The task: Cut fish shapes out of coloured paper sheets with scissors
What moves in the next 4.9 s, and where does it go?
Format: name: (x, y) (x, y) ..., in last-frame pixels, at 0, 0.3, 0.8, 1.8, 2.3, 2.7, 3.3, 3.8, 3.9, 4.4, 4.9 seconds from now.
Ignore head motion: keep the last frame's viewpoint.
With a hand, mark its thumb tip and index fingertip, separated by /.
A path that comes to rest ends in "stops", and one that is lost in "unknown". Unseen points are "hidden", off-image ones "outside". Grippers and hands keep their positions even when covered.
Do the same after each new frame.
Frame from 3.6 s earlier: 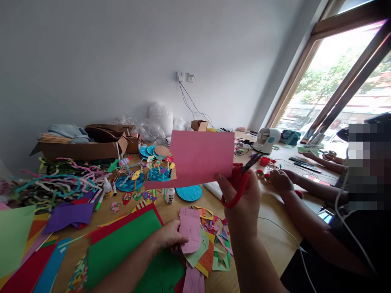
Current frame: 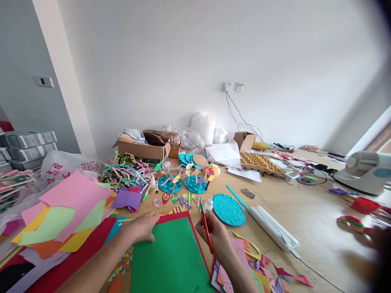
red-handled scissors: (206, 227) (203, 229) (209, 226) (244, 184) (229, 198) (213, 235) (199, 236) stops
large green paper sheet: (170, 256) (170, 257) (171, 249) (186, 169) (161, 167) (144, 160) (142, 160) (150, 164) (151, 164) (151, 165) (154, 171)
left hand: (153, 241)/(158, 226) (157, 234)/(156, 228) (155, 214)/(151, 214) unknown
right hand: (196, 227)/(202, 227) (195, 229)/(199, 229) (197, 228)/(205, 226) (228, 176)/(230, 170) (215, 194)/(220, 198) (205, 234)/(215, 239) (191, 238)/(200, 241) (190, 239)/(203, 240) (190, 238)/(203, 240) (191, 241)/(208, 243) (192, 242)/(206, 242)

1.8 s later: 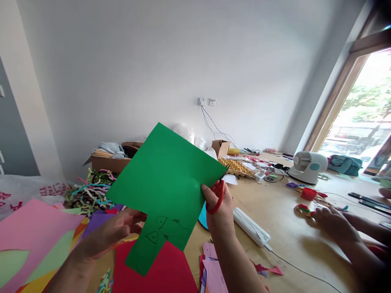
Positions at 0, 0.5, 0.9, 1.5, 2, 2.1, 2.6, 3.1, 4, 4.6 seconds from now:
red-handled scissors: (218, 190) (207, 205) (196, 245) (183, 250) (183, 250) (183, 251) (183, 249) (183, 251) stops
large green paper sheet: (166, 183) (141, 183) (122, 179) (120, 179) (129, 182) (130, 182) (130, 183) (134, 188) (136, 191) (136, 194)
right hand: (204, 185)/(206, 179) (194, 204)/(199, 207) (188, 247)/(198, 249) (174, 254)/(184, 255) (174, 255)/(186, 254) (174, 255)/(186, 253) (175, 258)/(192, 256) (176, 258)/(190, 255) (172, 259)/(187, 255) (171, 263)/(186, 258)

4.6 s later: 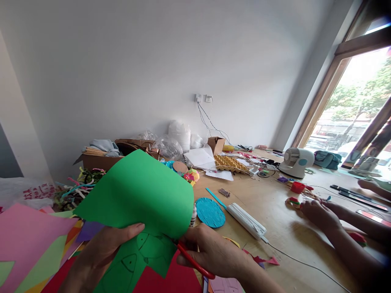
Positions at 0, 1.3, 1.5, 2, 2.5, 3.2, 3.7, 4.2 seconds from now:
red-handled scissors: (186, 253) (186, 254) (204, 258) (189, 254) (192, 254) (184, 247) (179, 246) (177, 245)
large green paper sheet: (141, 196) (141, 196) (135, 192) (135, 195) (133, 192) (141, 194) (139, 195) (140, 197)
left hand: (151, 224)/(142, 197) (148, 218)/(148, 197) (140, 215)/(142, 194) (141, 218)/(145, 198) (139, 218)/(143, 198) (147, 219)/(147, 197) (146, 219)/(150, 198) (145, 231)/(153, 208)
right hand: (177, 265)/(192, 258) (178, 261)/(183, 259) (195, 268)/(206, 263) (178, 264)/(194, 258) (182, 264)/(196, 266) (174, 257)/(191, 260) (168, 255)/(183, 257) (167, 256)/(185, 253)

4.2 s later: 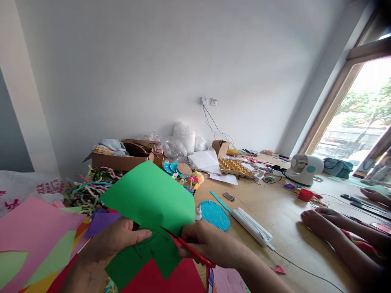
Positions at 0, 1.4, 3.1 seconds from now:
red-handled scissors: (186, 245) (186, 249) (180, 235)
large green paper sheet: (150, 196) (173, 206) (185, 199)
left hand: (156, 229)/(161, 207) (165, 240)/(172, 227) (157, 208)/(157, 211)
right hand: (176, 255)/(193, 253) (176, 259)/(189, 254) (167, 230)/(174, 248)

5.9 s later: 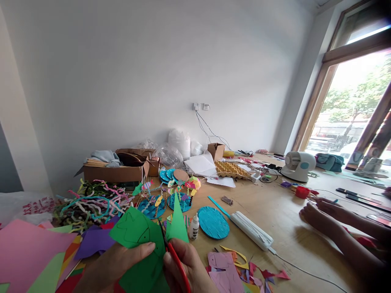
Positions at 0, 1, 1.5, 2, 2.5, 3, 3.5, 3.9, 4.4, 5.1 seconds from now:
red-handled scissors: (173, 254) (181, 244) (218, 240) (245, 272) (216, 270) (199, 274) (204, 272) (209, 272) (203, 277) (212, 267)
large green paper sheet: (177, 225) (156, 268) (154, 271) (144, 238) (79, 198) (16, 263) (7, 275) stops
green paper piece with fish outlines: (139, 240) (150, 239) (186, 236) (234, 282) stops
left hand: (153, 238)/(160, 228) (156, 242)/(161, 235) (165, 245)/(168, 229) (133, 208)/(137, 199) (41, 197)/(42, 190) outside unknown
right hand: (165, 252)/(167, 265) (172, 242)/(175, 238) (204, 246)/(209, 243) (242, 271)/(250, 279) (203, 271)/(212, 276) (190, 275)/(199, 282) (194, 271)/(201, 278) (199, 266)/(205, 272) (195, 271)/(200, 279) (198, 260)/(202, 259)

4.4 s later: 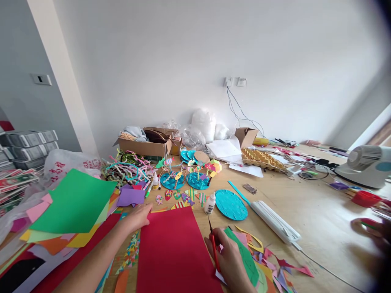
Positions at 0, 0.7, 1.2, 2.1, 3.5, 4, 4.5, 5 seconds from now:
red-handled scissors: (214, 243) (224, 239) (217, 242) (213, 248) (217, 248) (218, 250) (218, 250) (222, 253)
large red paper sheet: (173, 250) (187, 253) (189, 257) (195, 268) (203, 267) (199, 268) (198, 268) (191, 270)
yellow paper fish with red stripes: (180, 204) (180, 204) (180, 204) (192, 235) (195, 230) (192, 227) (185, 222) (171, 200)
left hand: (153, 219)/(152, 213) (154, 211)/(153, 215) unknown
right hand: (207, 237)/(211, 244) (211, 230)/(215, 230) (210, 235)/(211, 234) (211, 238)/(210, 239) (213, 239)/(212, 238) (214, 241)/(212, 240) (216, 244)/(213, 240) (220, 257)/(213, 242)

